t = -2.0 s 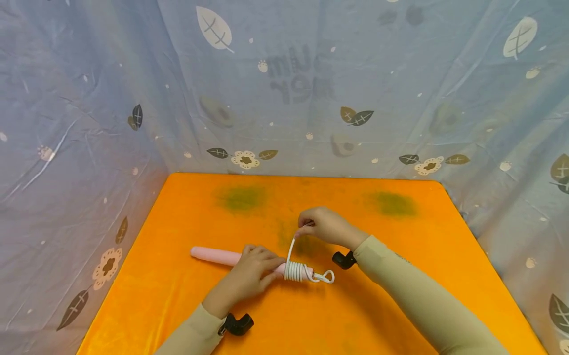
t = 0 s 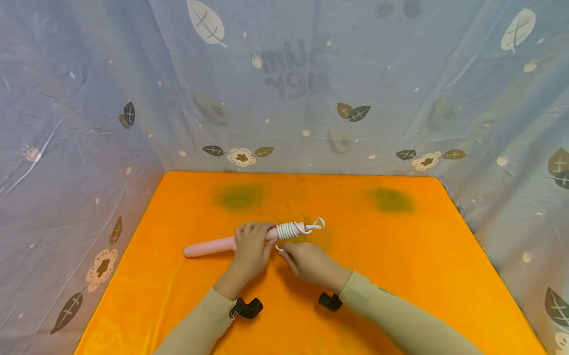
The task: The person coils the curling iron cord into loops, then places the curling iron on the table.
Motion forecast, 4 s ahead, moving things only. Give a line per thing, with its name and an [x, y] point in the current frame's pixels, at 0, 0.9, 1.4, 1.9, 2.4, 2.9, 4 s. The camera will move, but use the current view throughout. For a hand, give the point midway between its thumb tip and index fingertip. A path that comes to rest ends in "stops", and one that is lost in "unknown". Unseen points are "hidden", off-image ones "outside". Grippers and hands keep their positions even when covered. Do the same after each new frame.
pink curling iron: [245, 241] [237, 241] [236, 240] [240, 249] [249, 257] [258, 261] [253, 241]
white power cord: [289, 232] [284, 231] [282, 229] [282, 243] [295, 257] [297, 265] [290, 233]
left hand: [276, 233] [267, 235] [266, 234] [272, 246] [280, 258] [282, 267] [275, 239]
right hand: [286, 259] [293, 259] [285, 255] [284, 256] [292, 236] [295, 221] [298, 238]

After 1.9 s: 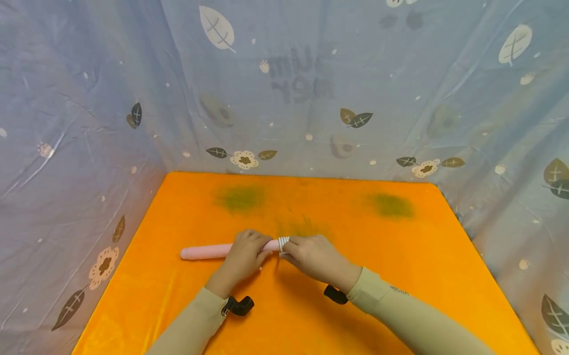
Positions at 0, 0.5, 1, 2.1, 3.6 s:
pink curling iron: [242, 249] [251, 258] [261, 262] [256, 242] [245, 244]
white power cord: [284, 245] [298, 258] [300, 267] [292, 235] [291, 231]
left hand: [273, 248] [282, 260] [285, 268] [278, 240] [277, 236]
right hand: [287, 257] [295, 237] [298, 223] [300, 240] [287, 246]

